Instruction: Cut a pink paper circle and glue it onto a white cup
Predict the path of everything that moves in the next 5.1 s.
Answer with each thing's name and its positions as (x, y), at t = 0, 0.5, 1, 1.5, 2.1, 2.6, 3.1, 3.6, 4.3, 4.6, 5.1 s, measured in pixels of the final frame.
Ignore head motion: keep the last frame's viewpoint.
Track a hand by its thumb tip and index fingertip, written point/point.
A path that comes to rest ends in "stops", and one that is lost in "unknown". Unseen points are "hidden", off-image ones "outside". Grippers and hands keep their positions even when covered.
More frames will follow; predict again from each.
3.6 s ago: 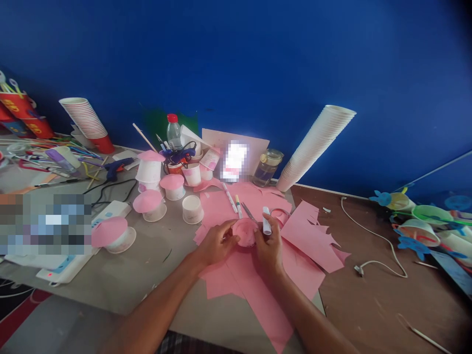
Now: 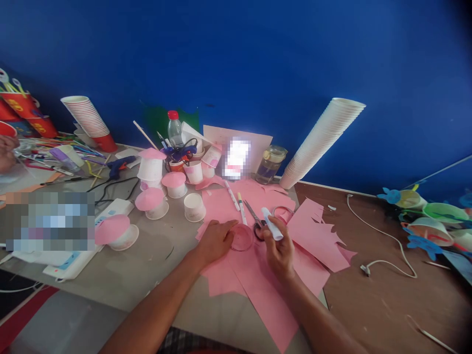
white glue stick: (256, 229) (252, 240) (248, 241) (255, 237) (275, 217) (262, 223) (270, 221) (270, 220) (267, 220) (261, 223) (269, 227)
left hand: (231, 232)/(239, 223) (232, 231)/(240, 226) (233, 231)/(241, 227) (232, 232)/(241, 224) (231, 230)/(239, 220) (232, 231)/(240, 221) (233, 226)/(237, 218) (229, 225)/(236, 222) (237, 227)/(238, 223) (236, 229)/(237, 231) (228, 229)/(231, 232)

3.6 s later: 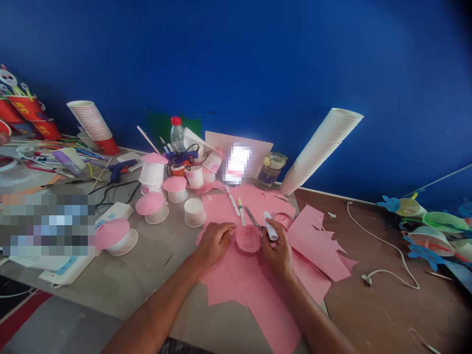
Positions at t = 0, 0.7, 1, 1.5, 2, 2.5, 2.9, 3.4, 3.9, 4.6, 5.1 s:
pink paper circle: (249, 239) (246, 240) (242, 245) (237, 246) (237, 244) (236, 247) (238, 247) (238, 243) (240, 245) (250, 236) (252, 236)
white glue stick: (270, 226) (267, 227) (262, 229) (269, 233) (249, 250) (248, 250) (253, 250) (268, 234) (258, 231) (268, 228) (269, 228)
left hand: (229, 231)/(236, 227) (237, 233)/(238, 229) (236, 235)/(237, 237) (228, 235)/(231, 238) (231, 235)/(233, 240) (233, 234)/(234, 241) (231, 234)/(233, 241) (230, 231)/(231, 237) (232, 232)/(235, 236) (229, 229)/(235, 230) (229, 225)/(234, 227)
right hand: (263, 233)/(265, 220) (261, 234)/(263, 221) (257, 235)/(257, 223) (265, 238)/(263, 227) (245, 248)/(244, 251) (242, 249)/(241, 253) (246, 248)/(246, 252) (269, 236)/(265, 229) (252, 241)/(253, 224) (263, 235)/(265, 221) (264, 234)/(266, 220)

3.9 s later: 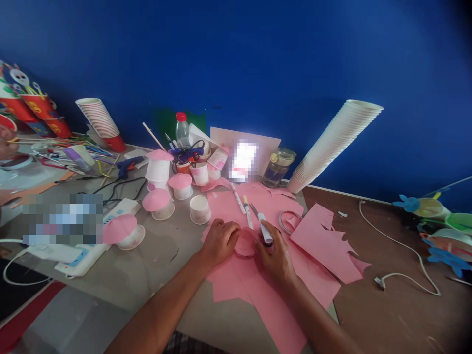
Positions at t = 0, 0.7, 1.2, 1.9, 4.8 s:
pink paper circle: (246, 243) (256, 235) (258, 234) stops
white glue stick: (265, 229) (274, 227) (276, 226) stops
left hand: (238, 230)/(240, 234) (235, 227)/(240, 228) (234, 223)/(240, 225) (242, 232)/(232, 241) (234, 241)/(247, 262)
right hand: (258, 239)/(260, 222) (270, 234)/(271, 219) (270, 233)/(273, 218) (271, 232)/(273, 217) (273, 230)/(277, 216)

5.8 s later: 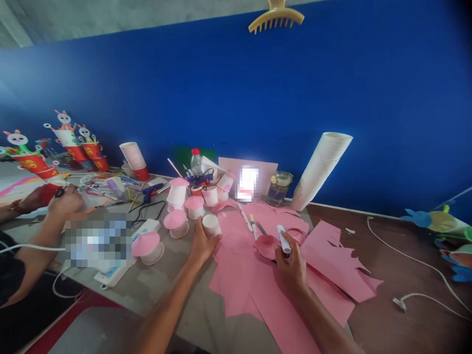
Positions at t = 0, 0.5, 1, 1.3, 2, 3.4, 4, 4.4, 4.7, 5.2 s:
pink paper circle: (268, 247) (274, 245) (277, 239) (275, 238) (282, 251) (280, 259) (289, 266) (286, 266) stops
white glue stick: (284, 240) (288, 238) (295, 236) (295, 238) (284, 233) (279, 244) (295, 229) (293, 232) (285, 240) (284, 242)
white paper cup: (211, 227) (256, 250) (273, 260) (269, 258) (274, 269) (271, 270) (274, 260) (269, 255) stops
left hand: (219, 235)/(205, 217) (261, 258)/(256, 240) (276, 261)/(268, 236) (272, 258)/(278, 244) (275, 272)/(286, 255) (281, 279)/(278, 249) (279, 275)/(272, 244) (273, 265)/(268, 242) (270, 263)/(267, 240) (268, 266)/(265, 242)
right hand: (279, 246)/(280, 232) (284, 244)/(286, 230) (289, 242)/(294, 231) (290, 248)/(293, 234) (300, 241)/(279, 226) (277, 265)/(275, 238) (299, 239)/(296, 223) (287, 240)/(289, 226) (288, 253)/(278, 234) (289, 253)/(277, 236)

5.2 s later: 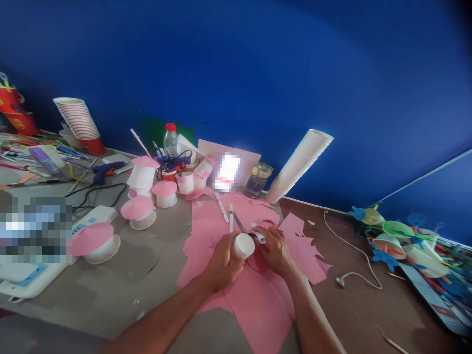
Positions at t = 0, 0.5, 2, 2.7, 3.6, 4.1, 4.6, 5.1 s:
pink paper circle: (257, 259) (265, 241) (200, 211) (201, 211) (209, 215) (215, 218) (219, 222) (219, 225)
white glue stick: (258, 234) (282, 223) (262, 229) (247, 234) (263, 225) (269, 229) (257, 229) (247, 237)
white paper cup: (242, 250) (237, 251) (237, 251) (236, 250) (247, 238) (245, 237) (240, 238) (232, 251)
left hand: (242, 259)/(241, 234) (242, 259)/(239, 233) (190, 213)/(193, 216) (195, 213)/(196, 217) (203, 217)/(204, 218) (207, 218)/(208, 220) (212, 222)/(211, 224) (209, 222)/(209, 223)
right hand: (262, 244)/(252, 228) (273, 230)/(279, 217) (254, 237)/(261, 223) (236, 253)/(246, 229) (248, 239)/(262, 220) (253, 241)/(268, 227) (241, 243)/(257, 224) (232, 261)/(247, 234)

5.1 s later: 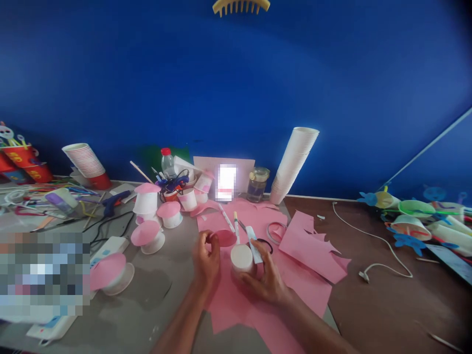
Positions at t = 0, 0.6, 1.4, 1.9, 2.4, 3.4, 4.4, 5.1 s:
pink paper circle: (223, 238) (237, 252) (241, 252) (239, 253) (239, 252) (238, 257) (239, 253) (240, 253)
white glue stick: (254, 245) (253, 241) (252, 240) (250, 242) (249, 243) (267, 233) (252, 244) (252, 244)
left hand: (215, 236)/(215, 237) (232, 257)/(235, 253) (241, 254)/(242, 237) (242, 254)/(242, 238) (243, 260)/(239, 237) (240, 256)/(244, 240) (247, 260)/(244, 238) (248, 260)/(243, 238)
right hand: (244, 272)/(253, 243) (242, 264)/(253, 235) (242, 262)/(251, 234) (240, 264)/(248, 235) (244, 264)/(246, 238) (263, 249)/(267, 228) (250, 258)/(249, 239) (250, 257)/(249, 239)

